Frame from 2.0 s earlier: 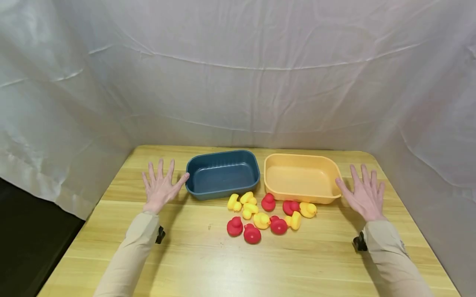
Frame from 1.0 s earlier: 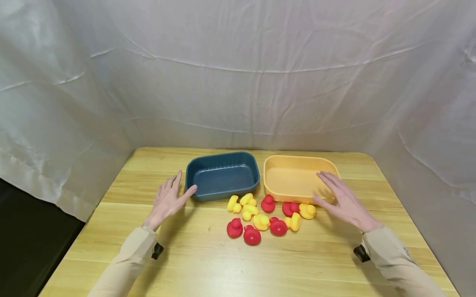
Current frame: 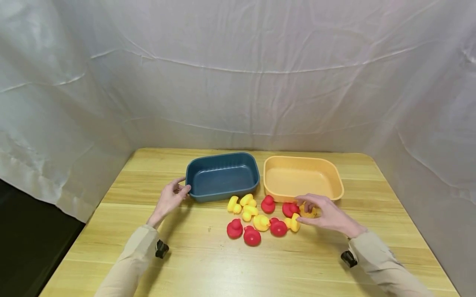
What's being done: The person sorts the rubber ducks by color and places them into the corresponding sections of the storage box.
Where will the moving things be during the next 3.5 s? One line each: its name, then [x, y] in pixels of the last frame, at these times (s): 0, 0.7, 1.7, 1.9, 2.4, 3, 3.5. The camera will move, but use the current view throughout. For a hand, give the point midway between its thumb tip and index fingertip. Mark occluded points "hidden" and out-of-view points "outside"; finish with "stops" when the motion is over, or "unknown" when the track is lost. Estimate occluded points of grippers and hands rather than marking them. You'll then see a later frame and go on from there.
yellow rubber duck: [293, 223] [293, 224] [293, 225] [294, 223] [290, 213] [276, 191] [262, 176]
right hand: [297, 211] [293, 218] [293, 225] [294, 224] [293, 213] [280, 192] [265, 177]

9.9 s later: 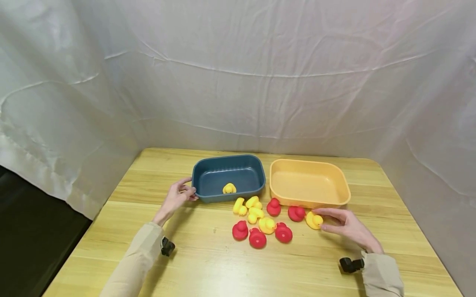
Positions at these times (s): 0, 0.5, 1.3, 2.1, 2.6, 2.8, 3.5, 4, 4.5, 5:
yellow rubber duck: [315, 220] [315, 221] [315, 222] [314, 218] [311, 206] [307, 198] [289, 186] [276, 183] [264, 182] [250, 179]
right hand: [319, 218] [317, 222] [316, 224] [315, 217] [312, 206] [308, 199] [289, 186] [275, 183] [262, 182] [248, 181]

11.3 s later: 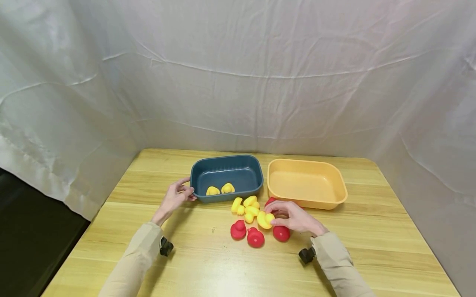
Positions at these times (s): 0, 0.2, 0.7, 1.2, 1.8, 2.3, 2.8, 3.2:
yellow rubber duck: [266, 220] [266, 218] [264, 212] [262, 202] [258, 192] [256, 184] [253, 179] [250, 177]
right hand: [268, 219] [268, 217] [267, 211] [265, 203] [261, 192] [259, 184] [255, 179] [252, 177]

